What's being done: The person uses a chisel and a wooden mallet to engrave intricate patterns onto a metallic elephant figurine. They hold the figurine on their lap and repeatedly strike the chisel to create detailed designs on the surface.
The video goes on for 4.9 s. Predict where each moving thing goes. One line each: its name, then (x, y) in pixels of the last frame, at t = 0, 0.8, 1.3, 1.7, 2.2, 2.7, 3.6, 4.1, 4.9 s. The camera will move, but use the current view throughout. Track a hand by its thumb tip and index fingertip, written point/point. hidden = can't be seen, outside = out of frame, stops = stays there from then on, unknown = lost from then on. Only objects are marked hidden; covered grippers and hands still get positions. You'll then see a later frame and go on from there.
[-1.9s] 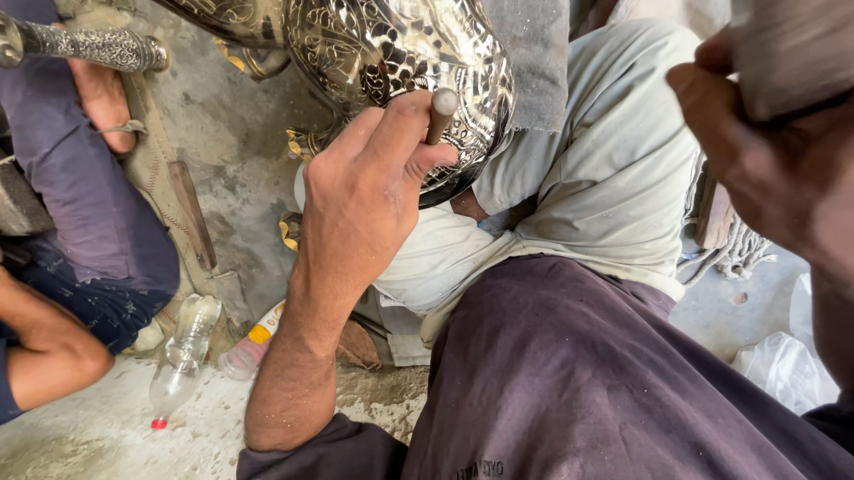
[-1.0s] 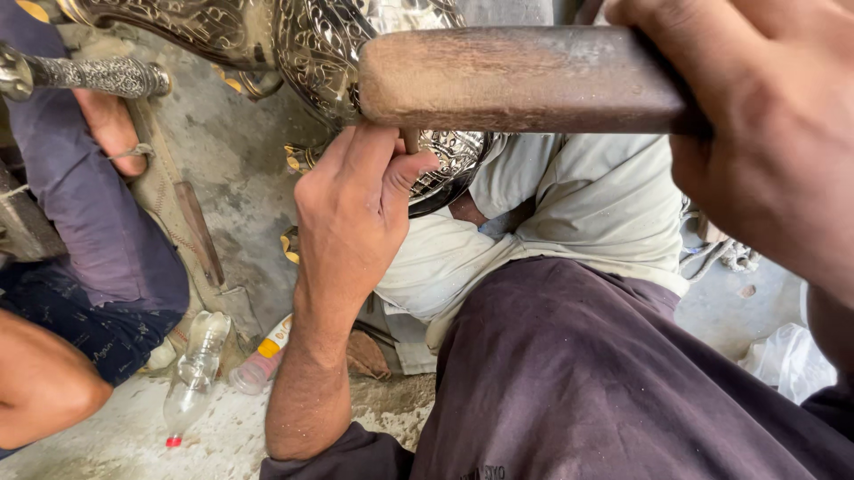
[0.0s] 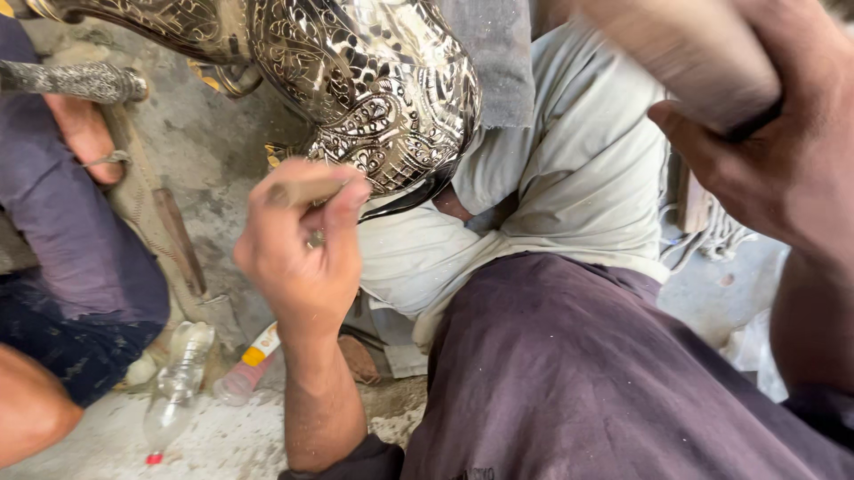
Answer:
engraved metal elephant figurine: (367, 73) (367, 73) (367, 73) (367, 73) (367, 73) (382, 101) (446, 93) (442, 102) (428, 43)
small metal chisel: (310, 191) (332, 270) (329, 256) (328, 258) (289, 257) (298, 179) (400, 205) (404, 247) (529, 178)
long wooden mallet stick: (687, 53) (670, 201) (670, 201) (670, 201) (670, 201) (670, 201) (681, 180) (686, 171) (724, 174)
left hand: (354, 185)/(328, 173) (368, 255)/(345, 251) (364, 247)/(338, 240) (354, 249)/(331, 244) (317, 245)/(294, 245) (312, 190)/(299, 188) (421, 213)/(404, 210) (420, 245)/(403, 236) (574, 189)/(536, 152)
right hand: (669, 114)/(715, 45) (680, 437)/(624, 349) (660, 475)/(611, 376) outside/(580, 389) (704, 259)/(729, 179) (494, 90)/(479, 101) (626, 134)/(606, 144) (676, 187)/(717, 168) (726, 216)/(725, 209)

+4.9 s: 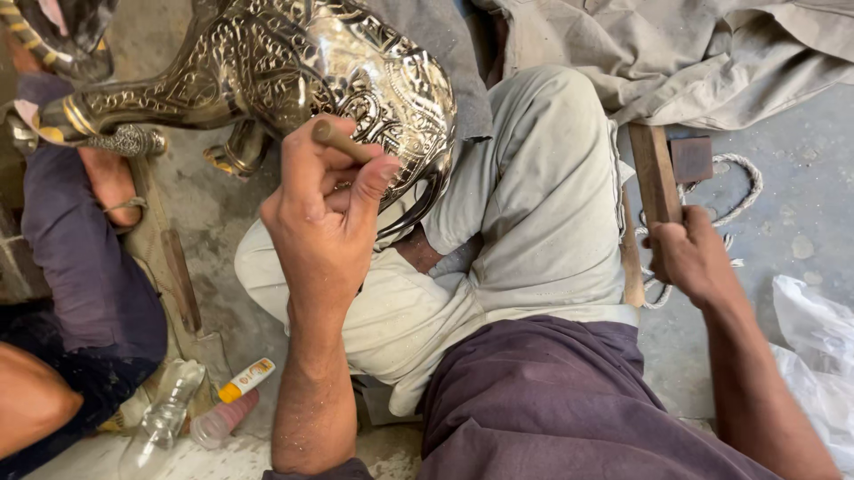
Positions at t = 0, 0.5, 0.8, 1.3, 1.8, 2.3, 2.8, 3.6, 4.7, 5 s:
engraved metal elephant figurine: (327, 87) (327, 87) (327, 87) (327, 87) (327, 87) (327, 87) (327, 87) (327, 87) (299, 117) (220, 178)
small metal chisel: (347, 144) (478, 122) (486, 112) (486, 110) (478, 112) (477, 119) (474, 110) (468, 109) (225, 199) (188, 213)
long wooden mallet stick: (658, 187) (639, 205) (748, 243) (679, 85) (683, 31) (726, 9) (711, 4) outside (413, 109) (247, 161)
left hand: (393, 154)/(353, 122) (465, 153)/(474, 99) (460, 137)/(475, 99) (468, 136)/(475, 98) (442, 123)/(479, 95) (444, 140)/(459, 110) (435, 132)/(465, 104) (428, 135)/(448, 107) (153, 115)/(140, 105) (191, 215)/(182, 189)
right hand: (664, 227)/(670, 223) (634, 267)/(658, 261) (744, 306)/(768, 282) (621, 181)/(643, 128) (604, 194)/(606, 152) (594, 182)/(610, 140) (598, 180)/(611, 135) (604, 161)/(623, 122) (405, 202)/(424, 185) (328, 253)/(348, 209)

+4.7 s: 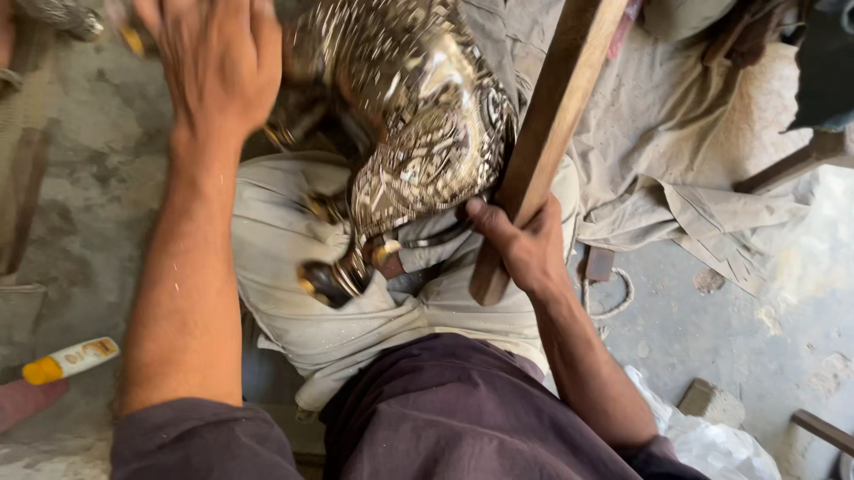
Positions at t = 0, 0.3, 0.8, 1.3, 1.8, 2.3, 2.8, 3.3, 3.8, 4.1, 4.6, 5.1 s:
engraved metal elephant figurine: (400, 93) (286, 103) (257, 86) (208, 95) (280, 113) (354, 171) (374, 233) stops
small metal chisel: (266, 129) (192, 123) (210, 108) (215, 98) (208, 157) (266, 203) (284, 260) (412, 255) (461, 254) (450, 266) (462, 266) (455, 262)
long wooden mallet stick: (550, 133) (407, 109) (335, 99) (241, 74) (582, 158) (533, 172) (653, 232) (613, 200) (480, 202) (486, 237) (467, 200) (443, 207)
left hand: (261, 12)/outside (201, 127)/(196, 95) (220, 123)/(223, 99) (215, 105)/(225, 86) (220, 160)/(235, 171) (281, 204)/(285, 204) (304, 255)/(308, 250) (454, 269)/(419, 234) (485, 265)/(467, 250) (483, 264)/(464, 254) (491, 272)/(469, 260) (485, 265)/(463, 256)
right hand: (472, 204)/(483, 197) (407, 219)/(443, 187) (341, 197)/(388, 177) (275, 168)/(312, 138) (465, 251)/(485, 229) (497, 258)/(520, 222) (592, 301)/(633, 272) (609, 306)/(648, 251) (666, 264)/(687, 217) (667, 245)/(679, 228) (677, 269)/(674, 251) (641, 251)/(660, 233)

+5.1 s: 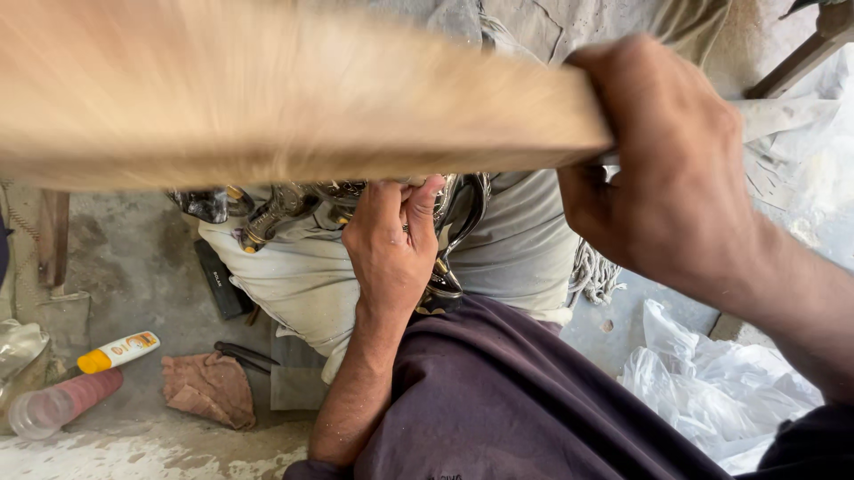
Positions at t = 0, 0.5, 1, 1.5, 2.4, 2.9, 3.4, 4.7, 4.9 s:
engraved metal elephant figurine: (320, 193) (320, 193) (320, 193) (320, 193) (320, 193) (320, 193) (320, 193) (306, 121) (305, 117)
small metal chisel: (411, 184) (407, 191) hidden hidden hidden hidden hidden (262, 212) (275, 211)
long wooden mallet stick: (360, 107) (507, 141) (543, 166) (516, 154) (419, 185) (514, 169) (511, 188) (466, 86) (477, 92)
left hand: (439, 182)/(419, 179) (433, 185)/(419, 184) (434, 199)/(419, 196) (427, 192)/(414, 183) (415, 210)/(411, 221) (424, 202)/(412, 211) (428, 209)/(410, 193) (279, 210)/(272, 202) (286, 209)/(273, 197)
right hand: (568, 119)/(577, 89) (585, 129)/(603, 106) (616, 135)/(606, 120) (587, 113)/(573, 102) (592, 134)/(590, 127) (574, 121)/(574, 124) (555, 144)/(562, 146) (475, 197)/(481, 121) (480, 199)/(491, 132)

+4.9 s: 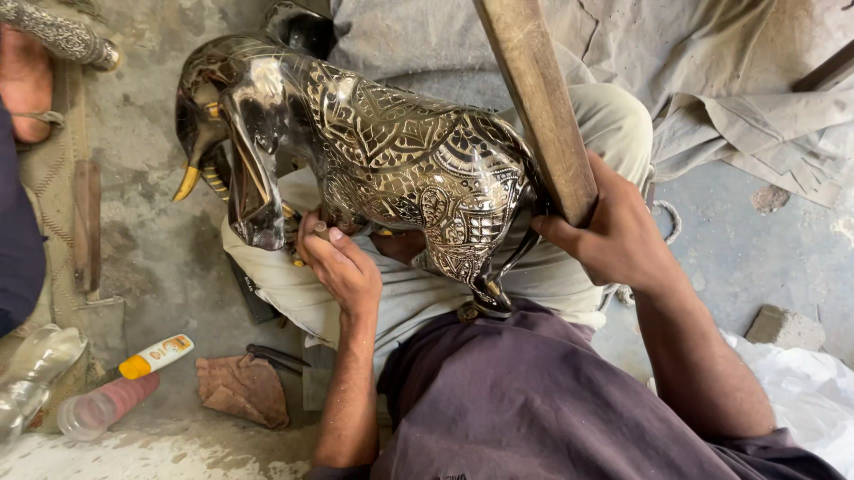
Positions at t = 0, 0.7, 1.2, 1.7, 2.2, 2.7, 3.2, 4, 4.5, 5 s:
small metal chisel: (322, 231) (390, 263) (501, 208) (514, 189) (511, 191) (511, 202) (500, 196) (500, 207) (489, 197) (486, 198)
long wooden mallet stick: (540, 113) (661, 165) (643, 109) (582, 112) (601, 100) (633, 157) (579, 141) (623, 163) (730, 111) (551, 105)
left hand: (333, 229)/(318, 215) (420, 258)/(404, 243) (524, 219)/(512, 186) (535, 215)/(511, 195) (532, 213)/(509, 189) (528, 213)/(505, 194) (524, 216)/(502, 197) (519, 215)/(490, 211) (515, 215)/(492, 196) (514, 217)/(489, 205)
right hand: (541, 224)/(552, 154) (630, 256)/(661, 206) (660, 220)/(699, 172) (696, 166)/(710, 132) (718, 171)/(741, 124) (752, 150)/(754, 137) (729, 174)/(739, 136) (699, 171)/(709, 146) (696, 174)/(740, 99) (686, 165)/(714, 117)

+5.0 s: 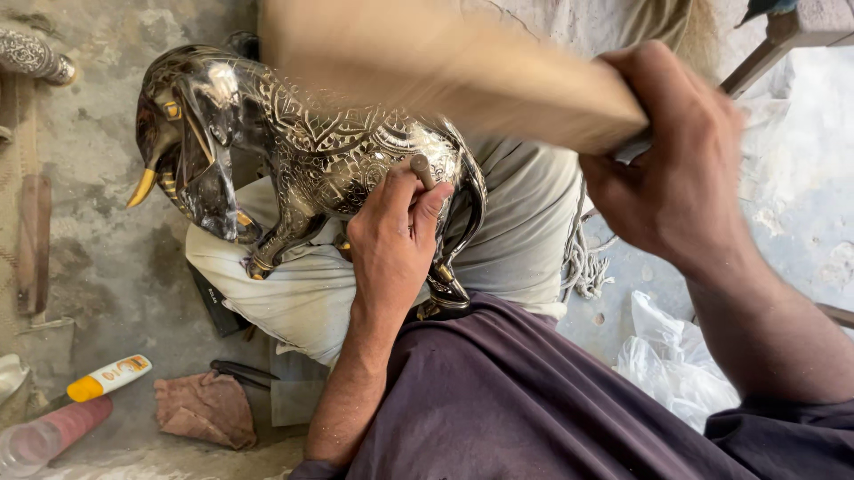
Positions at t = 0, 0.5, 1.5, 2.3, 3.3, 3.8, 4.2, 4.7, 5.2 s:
small metal chisel: (423, 172) (426, 191) (418, 183) (414, 199) hidden hidden hidden hidden hidden
long wooden mallet stick: (467, 80) (474, 142) (451, 110) (536, 152) (419, 175) (402, 196) (533, 183) (351, 272) (485, 195)
left hand: (449, 187)/(427, 179) (445, 191)/(428, 176) (444, 193)/(424, 191) (436, 196)/(420, 193) (426, 204)/(411, 194) (427, 209)/(410, 208) (425, 214)/(410, 224) (419, 225)/(413, 231) (405, 208)/(400, 234)
right hand: (582, 127)/(596, 82) (594, 136)/(595, 94) (574, 152)/(593, 111) (563, 117)/(568, 115) (566, 148)/(561, 120) (553, 171)/(549, 141) (549, 143)/(568, 153) (514, 188)/(526, 158) (562, 160)/(563, 141)

